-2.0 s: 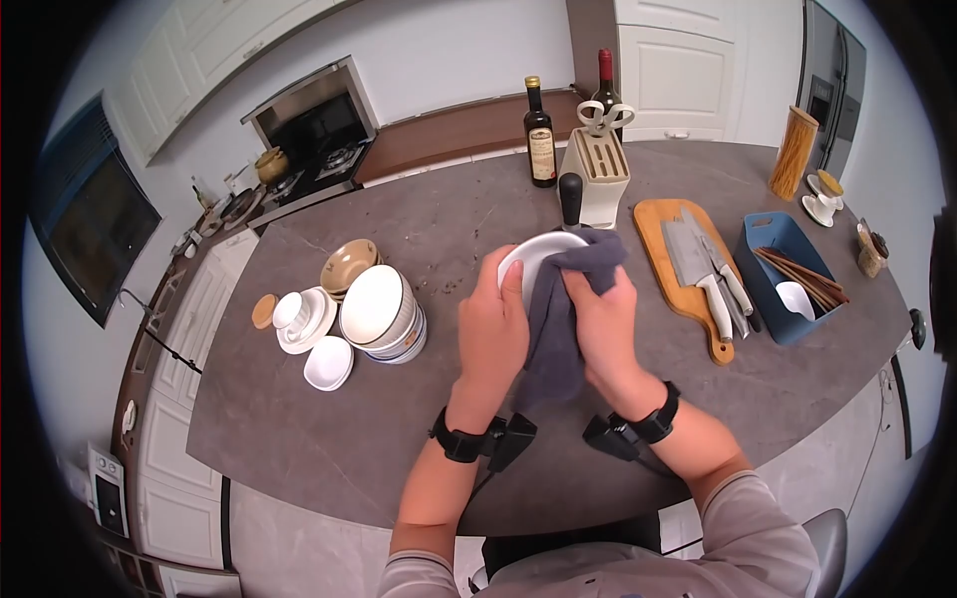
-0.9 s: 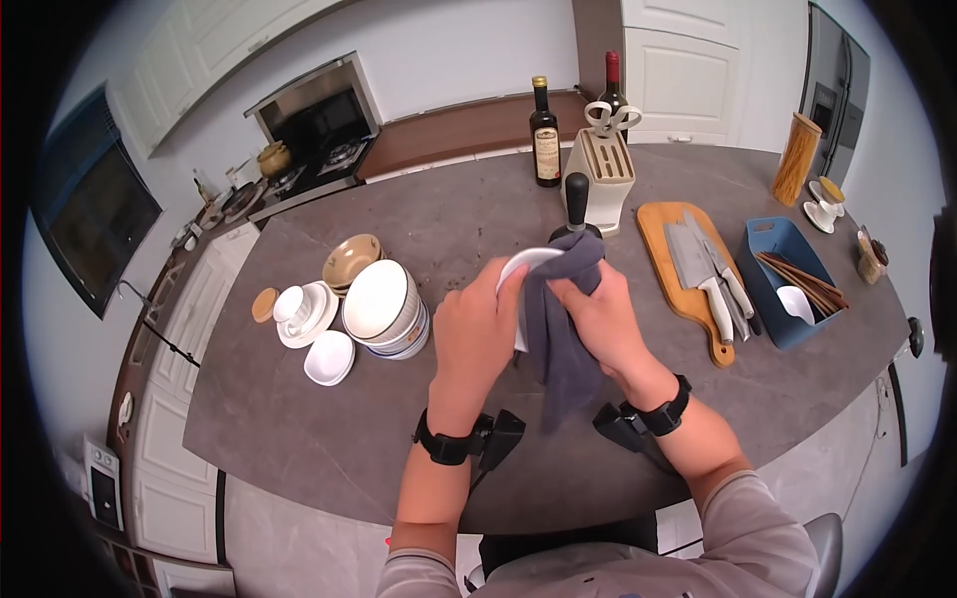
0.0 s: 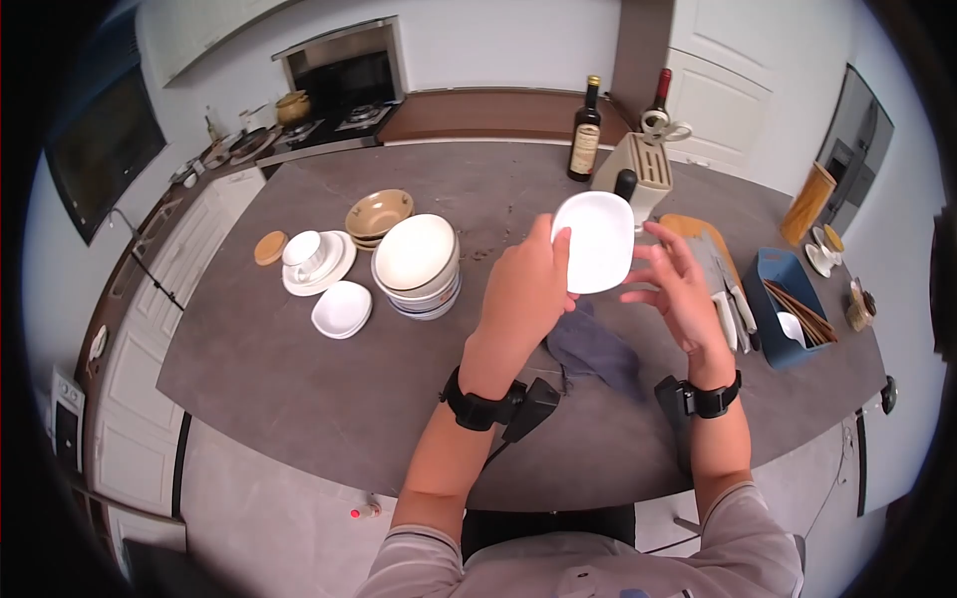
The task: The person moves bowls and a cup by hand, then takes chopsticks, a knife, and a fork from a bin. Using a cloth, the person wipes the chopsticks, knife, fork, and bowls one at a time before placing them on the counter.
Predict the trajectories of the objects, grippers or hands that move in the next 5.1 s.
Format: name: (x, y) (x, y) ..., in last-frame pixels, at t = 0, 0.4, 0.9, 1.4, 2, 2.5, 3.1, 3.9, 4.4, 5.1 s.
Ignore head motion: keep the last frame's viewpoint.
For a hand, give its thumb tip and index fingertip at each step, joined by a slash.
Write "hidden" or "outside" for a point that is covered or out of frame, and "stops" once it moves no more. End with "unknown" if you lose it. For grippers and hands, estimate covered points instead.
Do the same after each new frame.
dark gray-blue cloth: (594, 350) (594, 350) (594, 350) (594, 350) (594, 350) (594, 350) (589, 325) (625, 351) (621, 354) (625, 312)
small white square bowl: (594, 241) (728, 273) (804, 318) (784, 324) (790, 325) stops
small white square bowl: (341, 308) (341, 308) (341, 308) (341, 308) (341, 308) (334, 302) (492, 285) (582, 324) (586, 329) (624, 269)
left hand: (568, 231)/(563, 246) (630, 301)/(614, 271) (629, 314)/(618, 285) (626, 311)/(614, 286) (306, 266)/(299, 270) (314, 293)/(306, 285) (461, 250)/(454, 234) (606, 290)/(604, 295) (618, 308)/(615, 300) (620, 266)/(610, 251)
right hand: (655, 249)/(645, 228) (754, 258)/(752, 243) (814, 297)/(811, 290) (784, 321)/(776, 311) (780, 310)/(780, 304) (681, 338)/(677, 324) (608, 273)/(598, 279) (622, 315)/(630, 264) (617, 318)/(607, 296) (648, 264)/(651, 240)

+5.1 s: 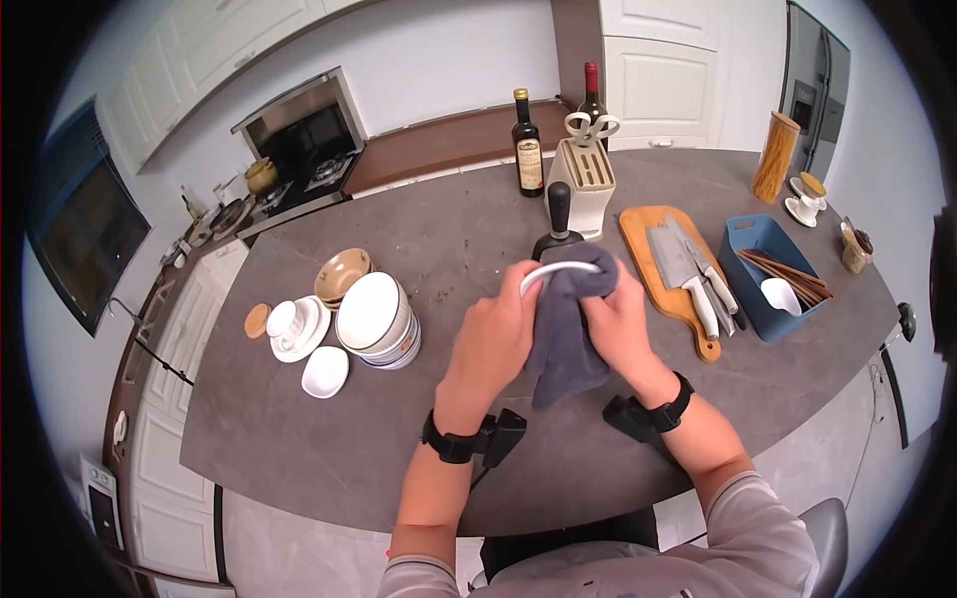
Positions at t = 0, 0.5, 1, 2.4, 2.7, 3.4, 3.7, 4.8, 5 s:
dark gray-blue cloth: (565, 335) (564, 340) (620, 315) (665, 328) (618, 340) (586, 321) (582, 311) (565, 335) (562, 340)
small white square bowl: (556, 292) (548, 291) (568, 315) (588, 334) (549, 293) (552, 287) (569, 263) (563, 276) (532, 287)
left hand: (544, 293)/(535, 278) (536, 289)/(526, 277) (563, 315)/(541, 303) (578, 306)/(570, 298) (529, 272)/(522, 266) (552, 283)/(546, 254) (595, 310)/(543, 253) (539, 278)/(516, 244) (523, 283)/(501, 243)
right hand: (577, 283)/(576, 257) (567, 295)/(560, 271) (604, 285)/(563, 286) (603, 291)/(576, 233) (570, 301)/(561, 247) (588, 275)/(574, 251) (611, 260)/(610, 237) (595, 298)/(611, 248) (583, 297)/(562, 251)

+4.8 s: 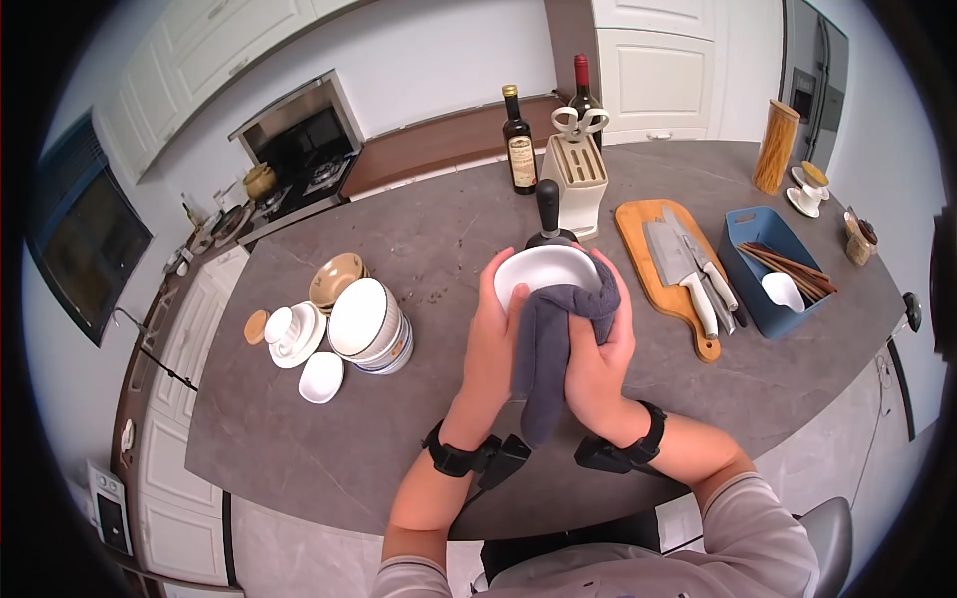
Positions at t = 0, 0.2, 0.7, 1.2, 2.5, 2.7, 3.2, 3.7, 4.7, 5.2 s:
dark gray-blue cloth: (549, 341) (547, 345) (596, 382) (602, 384) (628, 336) (606, 369) (597, 336) (611, 338) (562, 330) (566, 332)
small white square bowl: (546, 280) (513, 292) (556, 298) (565, 300) (560, 347) (535, 357) (527, 296) (536, 331) (531, 297) (532, 302)
left hand: (521, 282)/(499, 247) (502, 289)/(480, 248) (523, 285)/(506, 269) (529, 293)/(517, 274) (554, 317)/(535, 323) (540, 311)/(522, 312) (507, 280)/(494, 283) (520, 317)/(513, 308) (523, 284)/(510, 271) (530, 288)/(520, 279)
right hand: (578, 303)/(594, 250) (567, 301)/(543, 253) (584, 293)/(603, 239) (634, 280)/(595, 220) (573, 291)/(521, 255) (546, 353)/(525, 264) (559, 281)/(550, 252) (557, 297)/(520, 266) (555, 274)/(553, 253) (556, 278)/(558, 256)

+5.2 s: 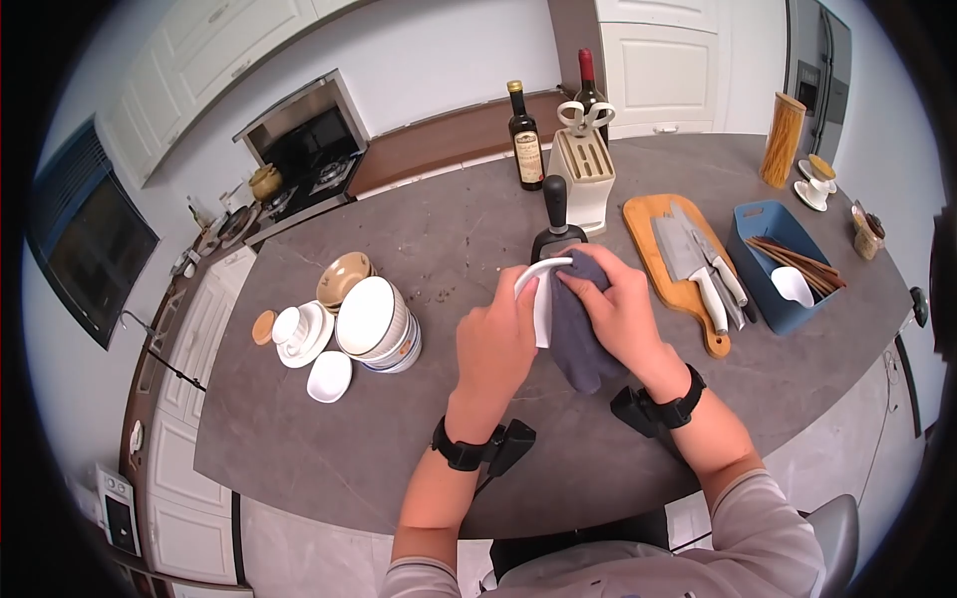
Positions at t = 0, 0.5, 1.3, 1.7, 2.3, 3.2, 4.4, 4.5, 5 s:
dark gray-blue cloth: (576, 329) (571, 332) (569, 342) (571, 347) (574, 345) (568, 335) (556, 399) stops
small white square bowl: (541, 299) (535, 303) (532, 305) (531, 321) (534, 316) (547, 273) (667, 284) (746, 249) (797, 278)
left hand: (539, 285)/(528, 276) (517, 285)/(508, 266) (526, 278)/(520, 271) (530, 292)/(518, 283) (535, 287)/(522, 263) (534, 276)/(520, 261) (574, 327)/(559, 296) (573, 330)/(560, 300) (580, 361)/(571, 334)
right hand: (565, 275)/(567, 253) (559, 279)/(557, 260) (552, 274)/(551, 264) (551, 291)/(552, 269) (556, 292)/(557, 267) (577, 271)/(580, 252) (687, 252)/(680, 239) (760, 221)/(753, 210) (799, 261)/(792, 254)

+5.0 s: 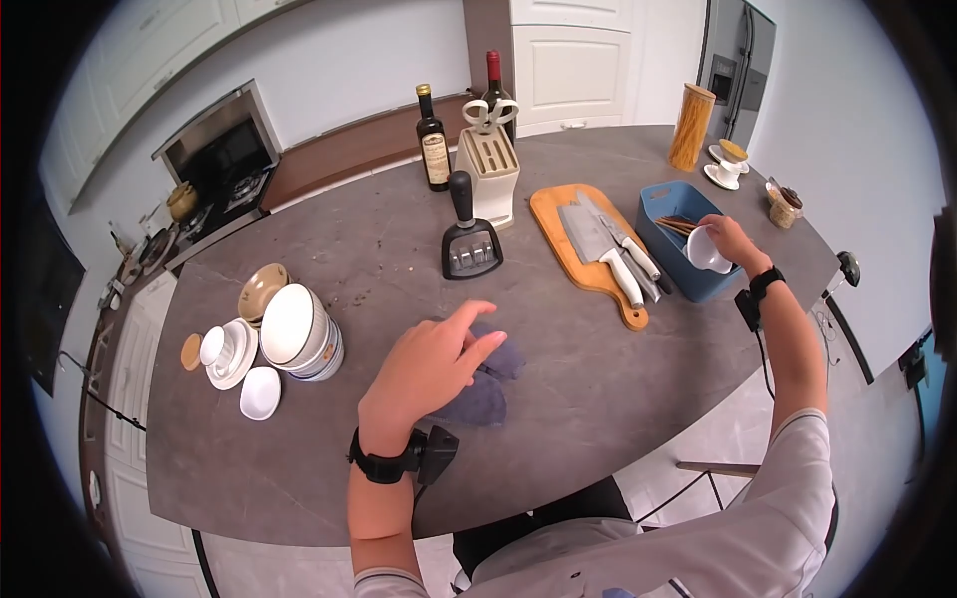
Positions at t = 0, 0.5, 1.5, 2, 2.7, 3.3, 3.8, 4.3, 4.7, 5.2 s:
dark gray-blue cloth: (483, 389) (483, 389) (459, 353) (508, 273) (483, 366) (468, 295) (478, 278) (476, 276) (463, 295) (490, 272)
small white square bowl: (260, 393) (260, 393) (196, 388) (486, 373) (467, 327) (448, 280) (463, 246) (459, 251) (453, 256) (476, 243)
left hand: (497, 340)/(485, 316) (434, 368)/(435, 339) (168, 385)/(167, 387) (474, 347)/(471, 359) (455, 324)/(455, 320) (431, 274)/(420, 278) (440, 262)/(423, 239) (437, 264)/(428, 245) (427, 274)/(415, 241) (457, 276)/(443, 241)
right hand: (710, 233)/(702, 228) (687, 243)/(686, 238) (444, 408)/(444, 390) (524, 196)/(505, 215) (463, 359)/(445, 317) (482, 276)/(464, 239) (489, 245)/(489, 219) (476, 253)/(477, 228) (449, 275)/(466, 234) (488, 241)/(483, 228)

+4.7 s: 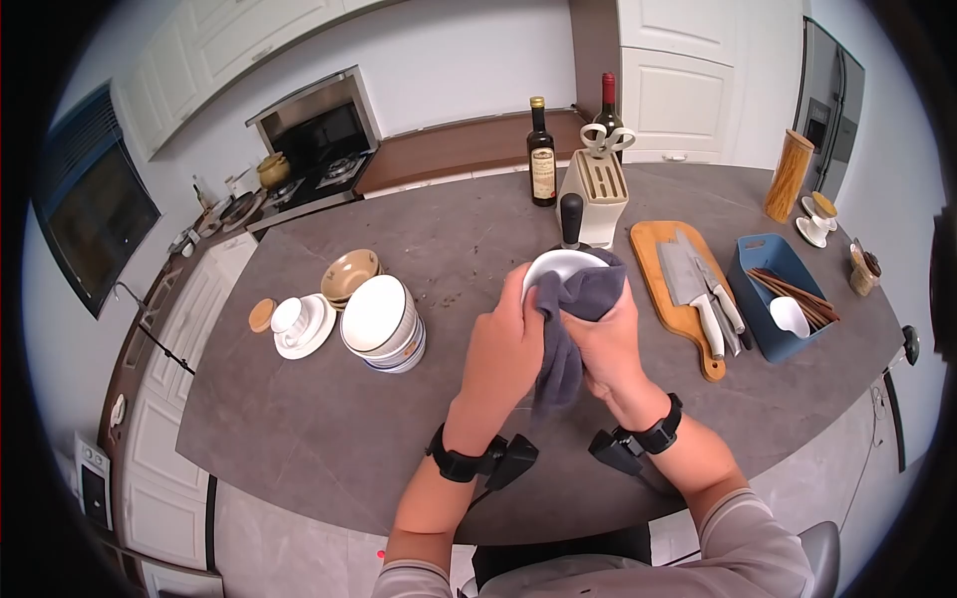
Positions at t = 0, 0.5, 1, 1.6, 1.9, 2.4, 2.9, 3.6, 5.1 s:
dark gray-blue cloth: (565, 321) (593, 303) (581, 307) (603, 310) (581, 308) (612, 335) (603, 346) (561, 338) (599, 356)
small white square bowl: (559, 280) (584, 271) (579, 266) (590, 270) (564, 266) (570, 296) (562, 299) (542, 284) (556, 319)
left hand: (535, 295)/(527, 259) (566, 304)/(557, 266) (569, 304)/(544, 261) (587, 308)/(569, 272) (539, 280)/(534, 259) (546, 285)/(561, 297) (563, 302)/(565, 300) (535, 277)/(501, 284) (556, 288)/(538, 303)
right hand: (556, 300)/(579, 262) (599, 272)/(595, 258) (567, 293)/(582, 265) (576, 294)/(587, 263) (590, 281)/(579, 259) (616, 300)/(593, 240) (608, 272)/(570, 239) (604, 287)/(556, 272) (622, 276)/(557, 250)

